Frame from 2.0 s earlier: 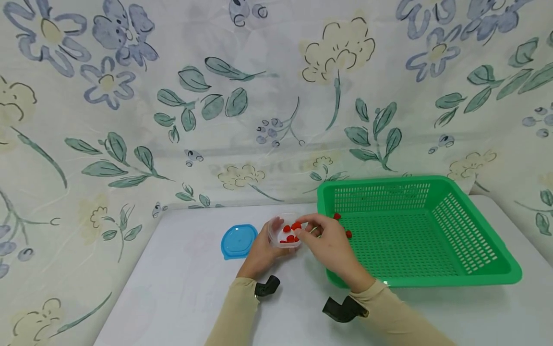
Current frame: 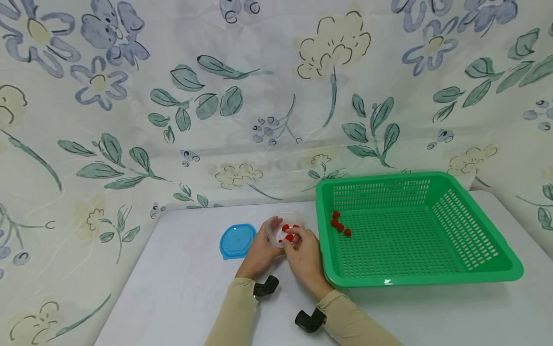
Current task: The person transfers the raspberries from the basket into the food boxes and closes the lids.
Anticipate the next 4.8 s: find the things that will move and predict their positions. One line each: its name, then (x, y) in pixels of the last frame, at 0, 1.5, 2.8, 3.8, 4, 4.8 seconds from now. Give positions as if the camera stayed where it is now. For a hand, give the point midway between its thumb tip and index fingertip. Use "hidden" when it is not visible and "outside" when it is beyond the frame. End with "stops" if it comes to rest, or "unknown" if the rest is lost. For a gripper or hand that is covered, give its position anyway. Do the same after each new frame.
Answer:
right hand: (272, 235) (281, 218) (323, 190) (320, 212) stops

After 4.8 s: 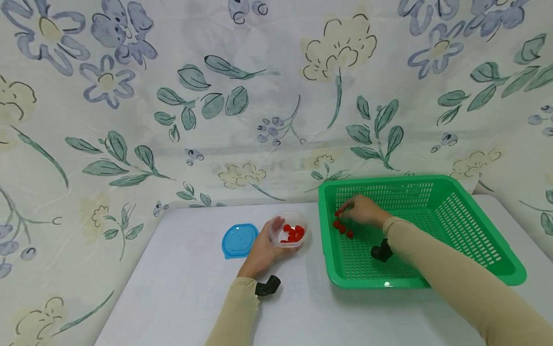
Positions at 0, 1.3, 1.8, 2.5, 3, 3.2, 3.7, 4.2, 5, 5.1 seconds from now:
red raspberry: (339, 213) (336, 207) (331, 218) (305, 228) (290, 231) (282, 235) (284, 233) (290, 234) (293, 239) hidden
right hand: (324, 214) (323, 209) (317, 221) (293, 230) (274, 234) (270, 235) (271, 233) (276, 233) (272, 236) (271, 237)

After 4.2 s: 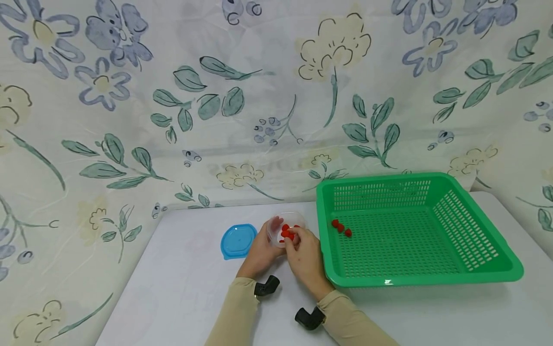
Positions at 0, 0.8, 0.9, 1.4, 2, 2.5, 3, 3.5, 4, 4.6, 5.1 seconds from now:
right hand: (274, 233) (270, 236) (269, 236) (260, 239) (280, 226) (307, 207) (319, 192) (328, 195) (331, 210) (331, 226) (331, 232)

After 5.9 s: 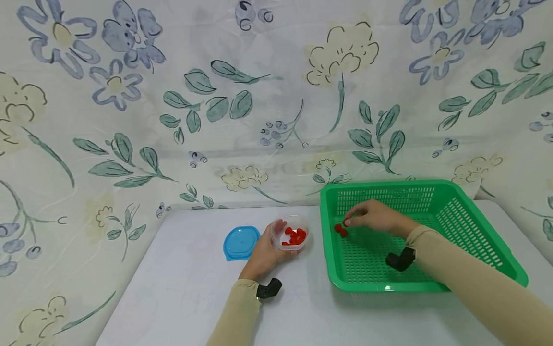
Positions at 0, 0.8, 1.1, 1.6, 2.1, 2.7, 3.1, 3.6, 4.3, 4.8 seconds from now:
red raspberry: (347, 222) (349, 214) (347, 217) (331, 228) (311, 235) (289, 233) (282, 235) (290, 233) (291, 237) (282, 237)
right hand: (329, 220) (334, 212) (331, 217) (313, 229) (295, 234) (274, 234) (270, 235) (275, 232) (278, 234) (268, 238)

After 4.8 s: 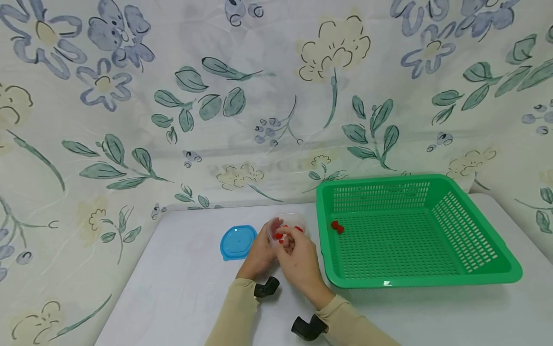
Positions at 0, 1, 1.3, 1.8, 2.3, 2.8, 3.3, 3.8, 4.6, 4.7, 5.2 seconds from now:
red raspberry: (340, 230) (340, 230) (340, 230) (340, 230) (340, 230) (340, 230) (340, 229) (340, 226) (335, 214) (334, 211) (339, 207)
right hand: (263, 236) (291, 201) (306, 194) (319, 193) (322, 205) (325, 218) (324, 228) (324, 229) (319, 215) (318, 213) (321, 209)

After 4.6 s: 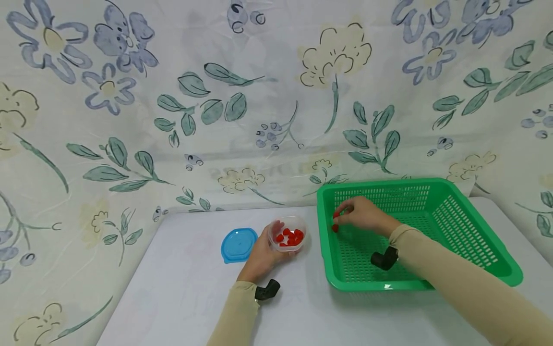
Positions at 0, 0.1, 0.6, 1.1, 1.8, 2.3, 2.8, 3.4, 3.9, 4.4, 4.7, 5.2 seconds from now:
red raspberry: (336, 217) (335, 214) (340, 210) (337, 217) (308, 233) (283, 239) (279, 240) (292, 240) (292, 240) hidden hidden hidden
right hand: (320, 218) (319, 216) (322, 212) (320, 218) (291, 235) (270, 241) (265, 239) (275, 237) (277, 237) (268, 242) (265, 238) (274, 224)

